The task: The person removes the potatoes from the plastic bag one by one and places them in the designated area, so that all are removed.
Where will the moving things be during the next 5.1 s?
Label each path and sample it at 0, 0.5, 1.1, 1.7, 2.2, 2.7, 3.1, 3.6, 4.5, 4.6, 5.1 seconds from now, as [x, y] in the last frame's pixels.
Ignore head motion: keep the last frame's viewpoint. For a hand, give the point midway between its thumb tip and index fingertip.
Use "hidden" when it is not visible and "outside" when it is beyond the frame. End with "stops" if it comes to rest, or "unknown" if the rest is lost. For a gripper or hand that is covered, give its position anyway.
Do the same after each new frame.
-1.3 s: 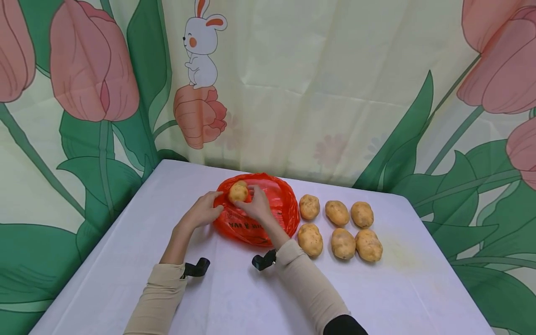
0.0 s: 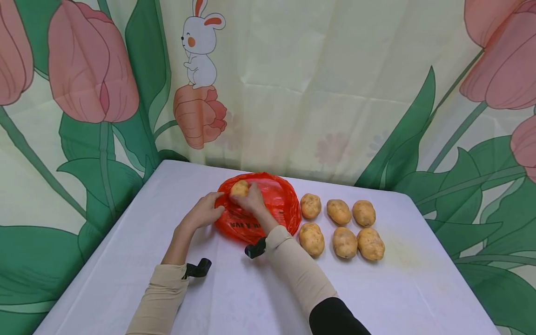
yellow-brown potato: [240, 191] [243, 192] [249, 197] [251, 208] [258, 212] [266, 215] [274, 217] [285, 217] [309, 215] [313, 215] [327, 215]
right hand: [243, 190] [247, 191] [254, 197] [256, 209] [263, 214] [271, 217] [280, 219] [292, 220] [317, 216] [320, 216] [334, 216]

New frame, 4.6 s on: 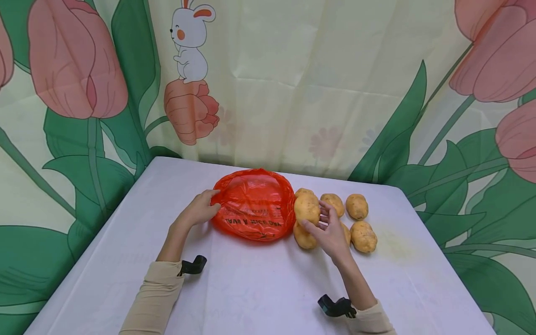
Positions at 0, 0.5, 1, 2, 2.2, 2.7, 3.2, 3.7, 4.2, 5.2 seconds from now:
yellow-brown potato: [307, 209] [321, 210] [337, 209] [369, 213] [376, 213] [388, 218] [393, 226] [390, 232] stops
right hand: [314, 210] [327, 210] [344, 210] [379, 214] [386, 215] [399, 220] [405, 228] [402, 233] [401, 235] [372, 228]

